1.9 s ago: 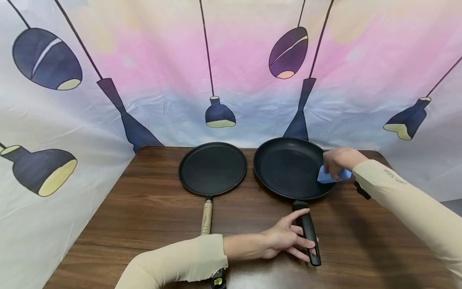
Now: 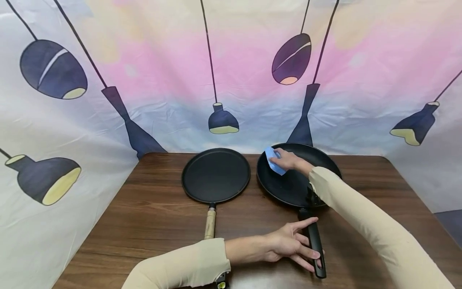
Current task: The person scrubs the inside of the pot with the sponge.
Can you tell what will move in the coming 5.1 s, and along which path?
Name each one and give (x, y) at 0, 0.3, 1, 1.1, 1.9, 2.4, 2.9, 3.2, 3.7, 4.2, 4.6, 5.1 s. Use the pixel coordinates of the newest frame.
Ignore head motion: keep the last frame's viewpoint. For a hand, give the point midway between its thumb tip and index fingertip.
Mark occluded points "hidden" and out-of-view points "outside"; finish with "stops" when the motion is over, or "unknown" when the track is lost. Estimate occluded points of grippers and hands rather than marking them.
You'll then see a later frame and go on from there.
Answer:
blue sponge: (275, 161) (282, 157) (310, 164) (312, 166) (311, 186) (287, 189) (278, 166) (293, 161) (312, 179) (306, 185) (302, 164) (302, 164)
right hand: (267, 154) (275, 150) (303, 163) (305, 166) (302, 187) (279, 190) (273, 167) (287, 161) (305, 180) (298, 188) (296, 167) (296, 165)

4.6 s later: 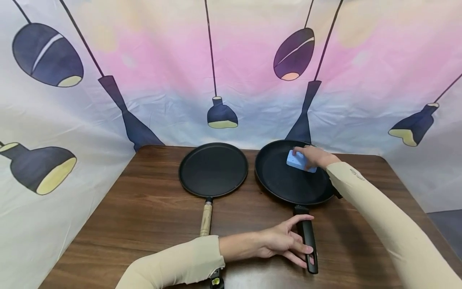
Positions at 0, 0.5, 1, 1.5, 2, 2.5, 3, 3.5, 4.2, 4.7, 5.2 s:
blue sponge: (300, 161) (300, 161) (303, 170) (300, 187) (298, 186) (290, 166) (289, 159) (293, 174) (277, 177) (276, 161) (299, 159)
right hand: (294, 164) (294, 162) (296, 171) (293, 189) (289, 188) (283, 167) (283, 159) (285, 176) (268, 180) (268, 162) (292, 158)

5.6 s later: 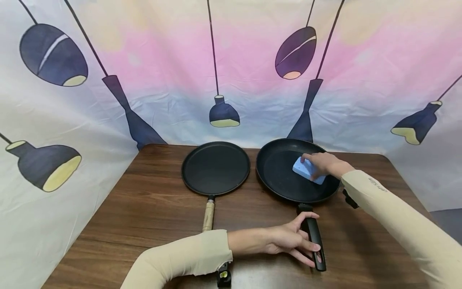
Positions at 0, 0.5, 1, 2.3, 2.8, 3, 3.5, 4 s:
blue sponge: (308, 170) (311, 179) (303, 159) (289, 184) (279, 161) (284, 155) (304, 159) (306, 183)
right hand: (301, 172) (304, 182) (299, 161) (281, 187) (272, 163) (278, 157) (299, 160) (297, 185)

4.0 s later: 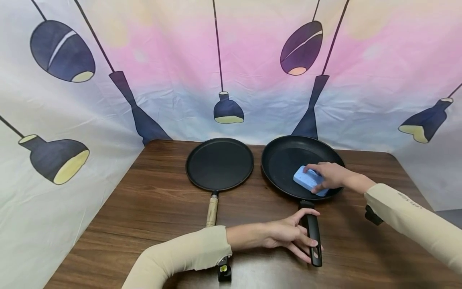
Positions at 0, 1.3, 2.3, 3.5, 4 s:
blue sponge: (310, 181) (302, 147) (328, 191) (292, 153) (298, 184)
right hand: (301, 183) (300, 146) (317, 195) (284, 152) (288, 185)

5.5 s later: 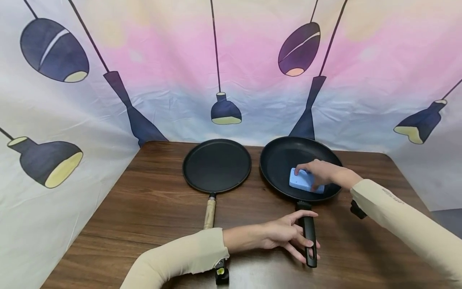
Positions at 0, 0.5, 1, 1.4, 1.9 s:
blue sponge: (306, 181) (298, 175) (300, 159) (301, 161) hidden
right hand: (297, 184) (290, 177) (293, 160) (294, 162) unknown

